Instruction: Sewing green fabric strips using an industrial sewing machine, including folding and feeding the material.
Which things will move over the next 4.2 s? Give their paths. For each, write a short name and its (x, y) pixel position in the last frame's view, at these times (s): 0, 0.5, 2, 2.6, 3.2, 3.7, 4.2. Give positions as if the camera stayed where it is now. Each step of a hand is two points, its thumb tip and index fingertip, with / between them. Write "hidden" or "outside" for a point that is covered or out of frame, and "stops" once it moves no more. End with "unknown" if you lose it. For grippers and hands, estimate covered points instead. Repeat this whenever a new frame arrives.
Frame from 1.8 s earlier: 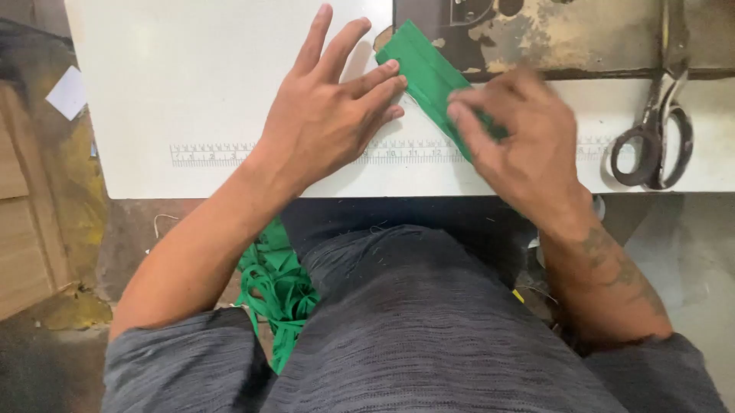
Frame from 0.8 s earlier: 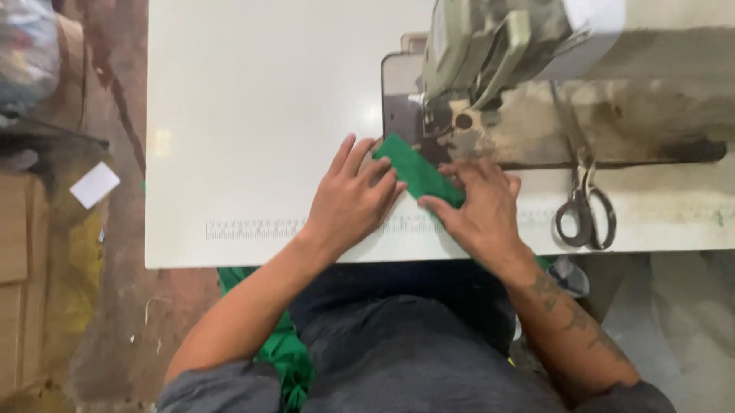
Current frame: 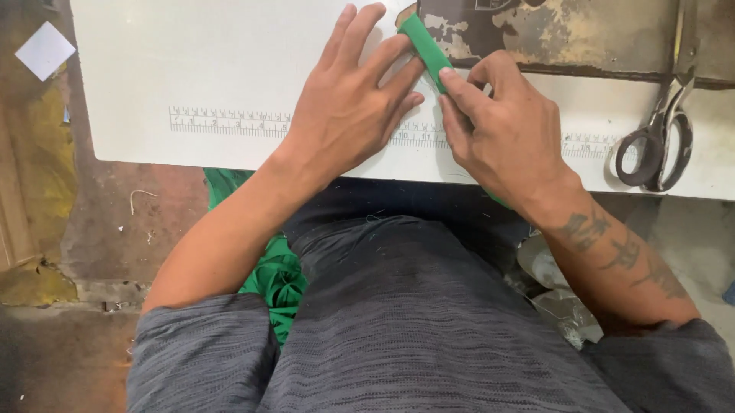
green fabric strip: (435, 62) (492, 104) (498, 71) (498, 76) (503, 100) (488, 88) (483, 74)
left hand: (423, 91)/(424, 50) (463, 100)/(466, 52) (459, 101)/(466, 51) (480, 114)/(478, 41) (503, 105)/(472, 35) (462, 61)/(454, 55) (447, 32)/(461, 1)
right hand: (444, 99)/(444, 73) (497, 92)/(507, 63) (476, 115)/(478, 104) (476, 113)/(478, 111) (497, 136)/(533, 116) (485, 125)/(490, 112) (481, 122)/(492, 114)

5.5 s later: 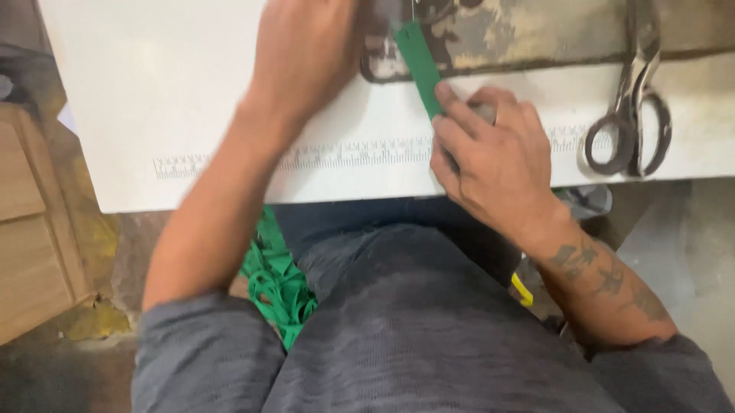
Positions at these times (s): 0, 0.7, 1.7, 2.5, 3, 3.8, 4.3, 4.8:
green fabric strip: (425, 80) (422, 80) (430, 106) (429, 97) (425, 89) (435, 126) (435, 120) (437, 120)
left hand: (346, 13)/(350, 3) (403, 105)/(417, 75) (413, 102)/(449, 63) (402, 112)/(426, 73) (423, 124)/(418, 72) (412, 121)/(420, 70) (408, 119)/(417, 73) (415, 119)/(416, 72)
right hand: (436, 140)/(447, 134) (436, 135)/(442, 130) (440, 133)/(441, 132) (437, 135)/(438, 127) (436, 132)/(437, 124) (422, 108)/(425, 54) (439, 95)/(431, 46) (439, 93)/(429, 43)

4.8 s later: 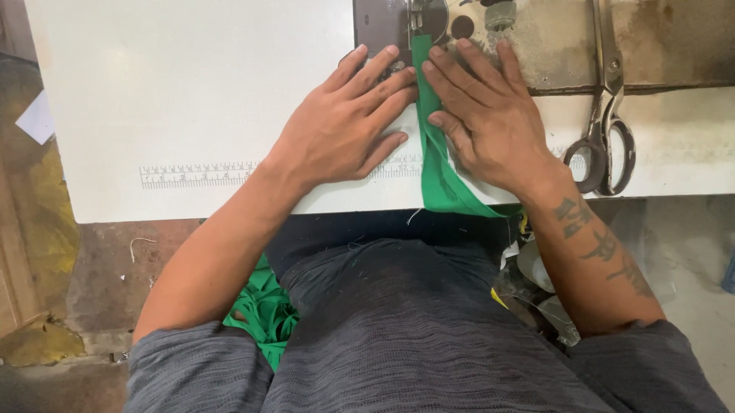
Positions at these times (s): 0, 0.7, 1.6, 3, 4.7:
green fabric strip: (432, 138) (432, 137) (423, 115) (424, 138) (427, 128)
left hand: (412, 136)/(413, 93) (413, 138)/(420, 85) (419, 141)/(417, 71) (423, 166)/(418, 88) (419, 130)/(416, 64)
right hand: (433, 113)/(426, 67) (429, 116)/(422, 66) outside (423, 130)/(424, 70) unknown

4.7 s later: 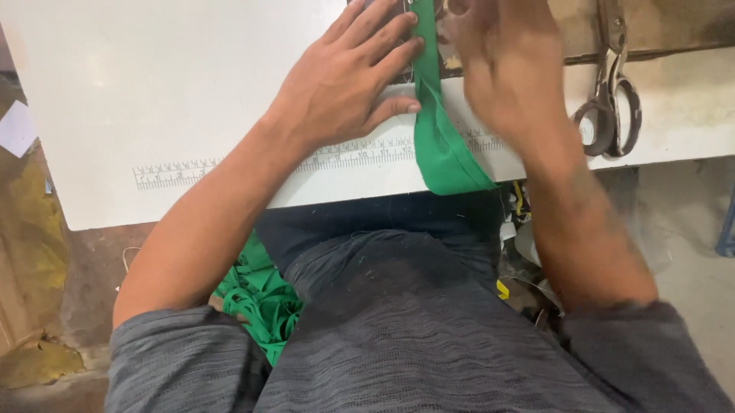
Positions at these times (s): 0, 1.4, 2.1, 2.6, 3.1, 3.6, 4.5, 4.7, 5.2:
green fabric strip: (431, 103) (431, 150) (430, 140) (432, 134) (432, 133) (433, 133) (428, 99) (429, 85) (426, 80)
left hand: (423, 106)/(416, 37) (413, 186)/(424, 160) (418, 197)/(432, 168) (418, 203)/(432, 167) (419, 210)/(430, 172) (412, 221)/(435, 169) (416, 193)/(433, 149) (415, 174)/(432, 127) (403, 123)/(421, 66)

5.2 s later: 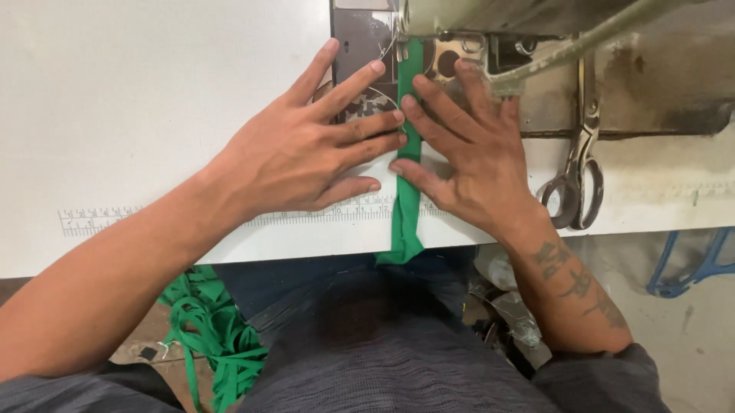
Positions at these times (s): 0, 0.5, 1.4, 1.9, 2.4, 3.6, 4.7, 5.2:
green fabric strip: (409, 147) (405, 186) (404, 229) (411, 198) (410, 195) (408, 164) (406, 227) (408, 204)
right hand: (393, 162)/(404, 103) (456, 224)/(462, 205) (410, 309)/(420, 311) (434, 229)/(449, 189) (393, 223)/(400, 161) (395, 178)/(400, 137) (409, 314)/(418, 313) (404, 314)/(411, 313)

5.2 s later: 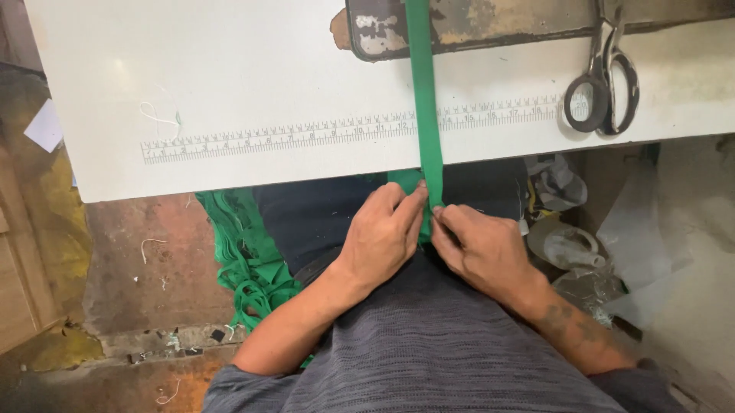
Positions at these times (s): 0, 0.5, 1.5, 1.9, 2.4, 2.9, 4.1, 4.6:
green fabric strip: (427, 120) (423, 117) (423, 67) (421, 69) (419, 106) (418, 139) (426, 119) (423, 119)
left hand: (418, 199)/(426, 186) (419, 196)/(418, 198) (405, 80)/(417, 45) (408, 51)/(406, 16) (389, 197)/(381, 191) (415, 200)/(398, 177) (419, 203)/(426, 190) (413, 198)/(425, 187)
right hand: (430, 223)/(438, 225) (410, 137)/(409, 84) (407, 116)/(409, 64) (404, 72)/(401, 32) (430, 200)/(449, 166) (432, 211)/(447, 205) (438, 202)/(448, 186) (412, 148)/(413, 85)

